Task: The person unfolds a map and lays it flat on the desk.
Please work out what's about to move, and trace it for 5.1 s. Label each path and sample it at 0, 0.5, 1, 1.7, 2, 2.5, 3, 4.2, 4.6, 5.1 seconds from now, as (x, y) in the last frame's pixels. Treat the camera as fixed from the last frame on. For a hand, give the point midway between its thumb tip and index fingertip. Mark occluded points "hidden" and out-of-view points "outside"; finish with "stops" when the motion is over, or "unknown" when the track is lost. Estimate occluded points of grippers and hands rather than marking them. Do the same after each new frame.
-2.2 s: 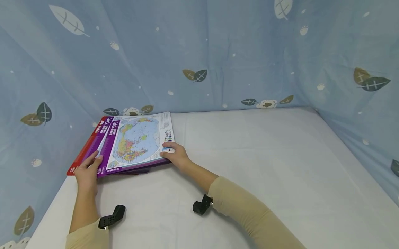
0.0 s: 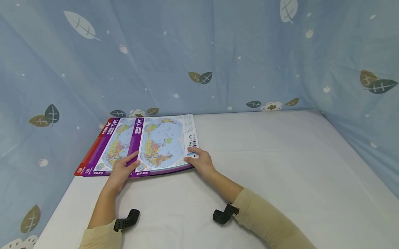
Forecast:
purple folding world map: (163, 143) (168, 144) (175, 144) (186, 144) (193, 144) (200, 144) (207, 142) (219, 140) (220, 139) (223, 136)
left hand: (135, 156) (140, 156) (147, 157) (159, 156) (165, 156) (172, 155) (179, 153) (189, 149) stops
right hand: (184, 155) (189, 154) (196, 154) (209, 156) (215, 156) (222, 155) (229, 154) (244, 151) (244, 149) (248, 143)

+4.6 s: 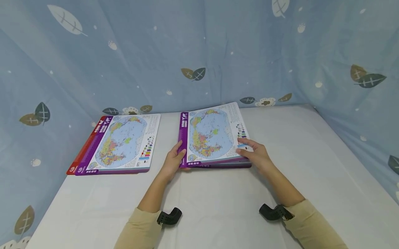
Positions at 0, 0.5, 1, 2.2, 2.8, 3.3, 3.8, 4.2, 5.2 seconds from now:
purple folding world map: (214, 136) (216, 133) (222, 129) (236, 125) (245, 122) (249, 121) (250, 129) (247, 134) (247, 135)
left hand: (180, 146) (181, 145) (183, 146) (176, 145) (167, 144) (164, 144) (158, 144) unknown
right hand: (237, 145) (241, 139) (255, 130) (308, 114) (329, 115) (350, 119) unknown

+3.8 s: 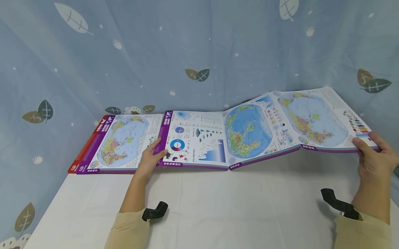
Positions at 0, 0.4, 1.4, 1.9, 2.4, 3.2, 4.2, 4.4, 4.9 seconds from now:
purple folding world map: (254, 131) (250, 137) stops

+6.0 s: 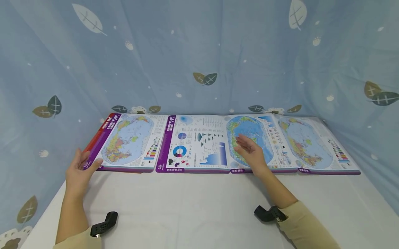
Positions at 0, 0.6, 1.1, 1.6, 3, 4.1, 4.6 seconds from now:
left hand: (85, 155) (76, 159) (74, 160) (77, 161) (78, 161) (93, 160) (94, 162)
right hand: (237, 142) (203, 144) (176, 147) (152, 155) (145, 156) (147, 154) (149, 153)

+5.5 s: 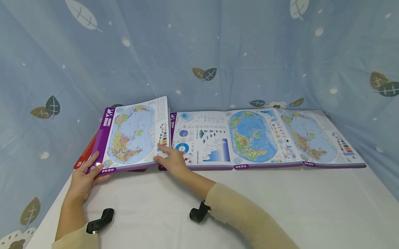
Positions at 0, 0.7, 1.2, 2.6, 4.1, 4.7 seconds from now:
purple folding world map: (133, 134) (146, 130) (157, 128) (194, 127) (207, 122) (218, 119)
left hand: (95, 158) (111, 151) (123, 149) (161, 147) (161, 150) (161, 151)
right hand: (152, 151) (168, 146) (180, 144) (218, 144) (241, 127) (264, 121)

